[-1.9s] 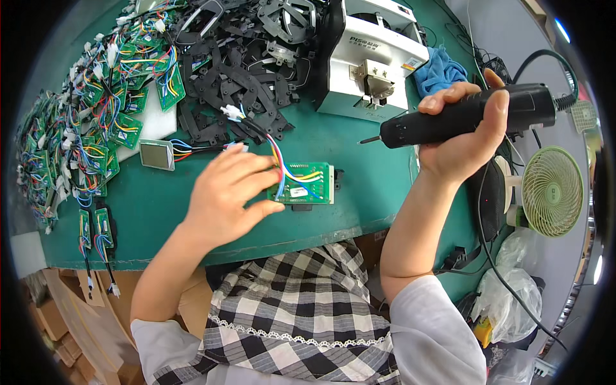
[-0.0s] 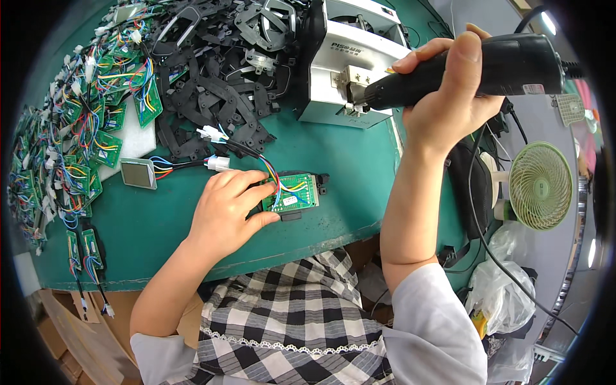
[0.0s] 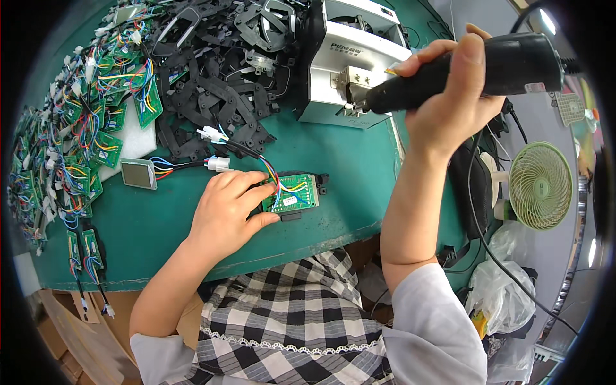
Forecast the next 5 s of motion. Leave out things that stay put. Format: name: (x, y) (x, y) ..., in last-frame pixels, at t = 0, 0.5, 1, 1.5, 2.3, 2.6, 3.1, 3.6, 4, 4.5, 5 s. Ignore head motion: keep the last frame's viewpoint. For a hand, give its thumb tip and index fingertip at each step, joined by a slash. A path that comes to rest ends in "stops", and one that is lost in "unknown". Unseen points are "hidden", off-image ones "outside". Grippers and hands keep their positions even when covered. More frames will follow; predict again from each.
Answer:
black electric screwdriver: (462, 73) (402, 83) (376, 98) (457, 90) (477, 123) (454, 62) (419, 83) (407, 160) (399, 182) (457, 82) (408, 92)
left hand: (273, 222)/(268, 192) (273, 77)/(282, 57) (225, 71)/(236, 51) (309, 167)/(299, 143) (276, 89)/(268, 83) (322, 38)/(305, 30) (274, 218)/(260, 189) (272, 216)/(258, 186) (269, 216)/(258, 185) (269, 219)/(258, 193) (269, 220)/(257, 197)
right hand: (473, 37)/(461, 26) (414, 53)/(396, 55) (377, 51)/(360, 60) (511, 67)/(472, 38) (553, 138)/(525, 86) (455, 25)/(450, 11) (422, 48)/(409, 22) (389, 154)/(396, 106) (374, 197)/(386, 122) (487, 43)/(470, 19) (429, 55)/(408, 23)

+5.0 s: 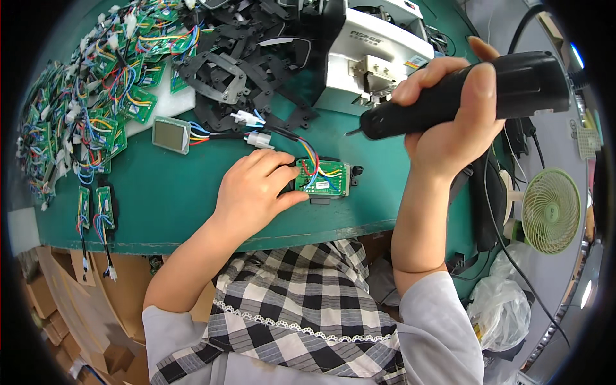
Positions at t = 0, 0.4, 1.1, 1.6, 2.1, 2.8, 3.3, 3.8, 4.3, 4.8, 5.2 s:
black electric screwdriver: (462, 98) (441, 104) (400, 100) (410, 110) (380, 92) (447, 94) (477, 68) (375, 135) (363, 152) (436, 145) (443, 127)
green circuit board with display and wires: (321, 178) (324, 177) (322, 177) (322, 178) (322, 176) (319, 174) (317, 177) (316, 181) (320, 178) (324, 174) (116, 212)
black plastic bracket: (321, 181) (324, 179) (322, 180) (322, 181) (321, 179) (319, 177) (317, 180) (317, 189) (323, 181) (329, 172) (118, 213)
left hand: (300, 198)/(293, 173) (300, 197)/(294, 173) (303, 182)/(290, 162) (306, 180)/(295, 166) (305, 194)/(291, 162) (304, 197)/(291, 155) (297, 175)/(293, 165) (295, 165)/(297, 159) (298, 170)/(298, 163) (316, 195)/(323, 157) (124, 211)/(99, 207)
right hand: (488, 72)/(467, 38) (436, 85)/(434, 37) (371, 82)/(380, 43) (448, 86)/(413, 42) (336, 78)/(349, 43) (451, 68)/(436, 38) (482, 34)/(475, 22) (341, 157)/(360, 75) (308, 180)/(311, 86) (511, 133)/(457, 65) (498, 112)/(460, 70)

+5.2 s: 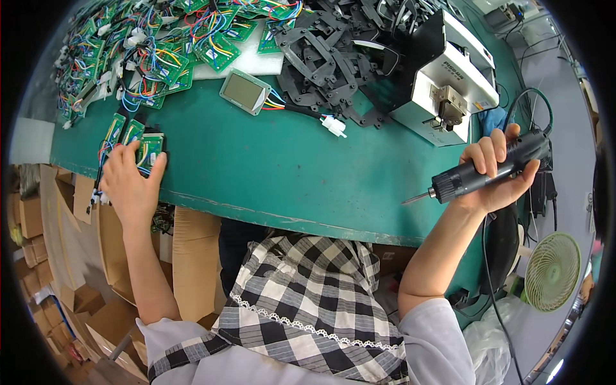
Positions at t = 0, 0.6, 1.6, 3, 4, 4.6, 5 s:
black electric screwdriver: (491, 167) (485, 190) (483, 186) (526, 131) (490, 185) (538, 142) (527, 135)
green circuit board with display and wires: (244, 91) (244, 91) (234, 68) (343, 149) (364, 194) (370, 183) (371, 177)
black plastic bracket: hidden (291, 3) (361, 194) (361, 194) (361, 197) (368, 187) (369, 181)
left hand: (157, 154)/(132, 140) (299, 23)/(300, 29) (216, 71)/(220, 62) (322, 177)/(326, 138) (339, 209)/(350, 184) (346, 208)/(358, 171) (342, 199)/(356, 166)
right hand: (537, 166)/(517, 123) (527, 193)/(514, 153) (525, 189)/(512, 153) (570, 112)/(559, 105) (481, 181)/(486, 140) (575, 140)/(560, 112) (556, 123)/(540, 96)

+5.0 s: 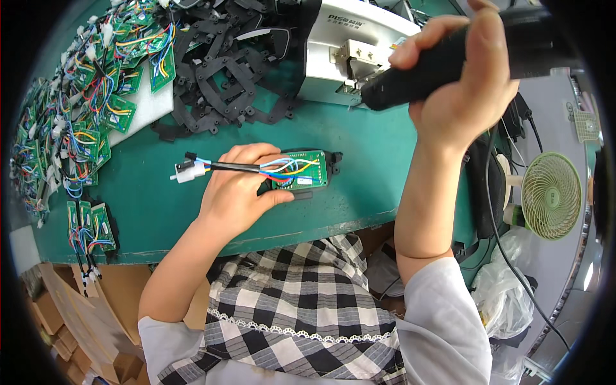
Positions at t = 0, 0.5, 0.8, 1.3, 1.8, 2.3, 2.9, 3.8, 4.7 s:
black electric screwdriver: (462, 60) (422, 129) (419, 151) (467, 42) (346, 53) (286, 57) (468, 32) (324, 122) (429, 122)
green circuit board with display and wires: (298, 170) (298, 167) (299, 166) (298, 172) (302, 169) (301, 174) (299, 174) (301, 178) (299, 139)
black plastic bracket: (301, 173) (300, 170) (301, 169) (301, 174) (304, 171) (304, 178) (301, 176) (302, 186) (305, 136)
left hand: (285, 199)/(284, 162) (286, 195)/(282, 158) (283, 196)/(282, 159) (283, 201)/(292, 171) (283, 197)/(290, 178) (287, 197)/(294, 175) (286, 173)/(273, 170) (276, 164)/(280, 154) (302, 167)/(286, 132)
right hand: (498, 29)/(467, 3) (403, 138)/(404, 76) (378, 167)/(388, 88) (496, 3)/outside (304, 30)/(310, 0) (219, 110)/(238, 47) outside (255, 174)/(279, 68) (496, 109)/(451, 60)

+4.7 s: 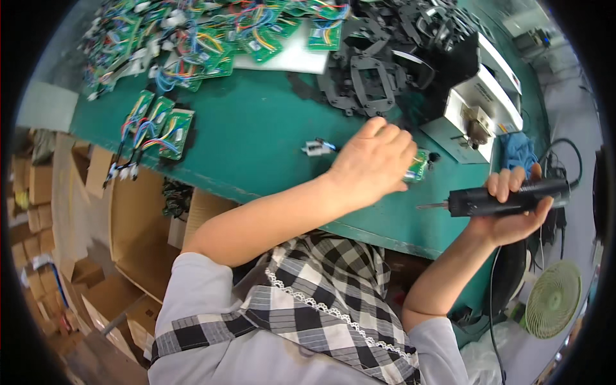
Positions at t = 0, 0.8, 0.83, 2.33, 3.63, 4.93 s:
black electric screwdriver: (507, 197) (491, 181) (492, 183) (498, 195) (554, 164) (518, 188)
green circuit board with display and wires: (412, 164) (193, 127) stops
black plastic bracket: (417, 164) (197, 128) stops
black plastic bracket: (372, 85) (372, 85) (372, 85) (372, 85) (372, 85) (391, 189)
green circuit board with display and wires: (324, 35) (324, 35) (324, 35) (405, 123) (390, 165) (393, 186)
left hand: (398, 187)/(405, 153) (350, 96)/(320, 91) (363, 90)/(329, 85) (381, 141)/(414, 92) (372, 179)/(381, 146) (374, 202)/(387, 169)
right hand: (551, 205)/(538, 161) (528, 185)/(515, 150) (527, 185)/(514, 149) (532, 203)/(525, 168) (580, 158)/(572, 134) (509, 188)/(508, 145)

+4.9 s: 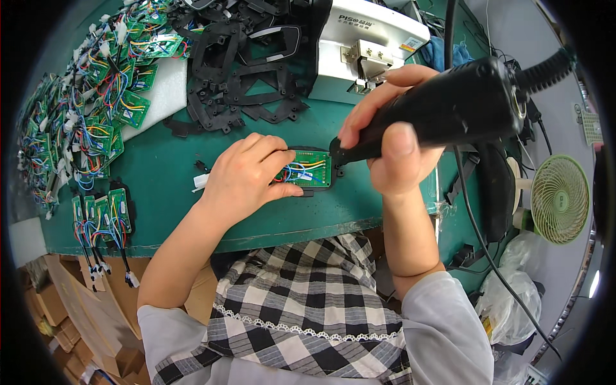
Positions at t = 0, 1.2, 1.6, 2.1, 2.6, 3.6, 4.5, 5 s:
black electric screwdriver: (428, 114) (430, 115) (431, 144) (436, 121) (461, 47) (273, 58) (439, 75) (342, 91)
left hand: (294, 195)/(289, 157) (285, 187)/(280, 147) (283, 186)/(279, 149) (277, 184)/(278, 152) (282, 185)/(284, 159) (290, 178)/(288, 154) (291, 160)/(283, 151) (288, 155)/(285, 149)
right hand: (400, 126)/(396, 63) (416, 124)/(403, 66) (410, 154)/(418, 83) (452, 130)/(425, 65) (495, 12)/outside (217, 123)/(229, 48) (490, 57)/(427, 4) (283, 140)/(300, 57)

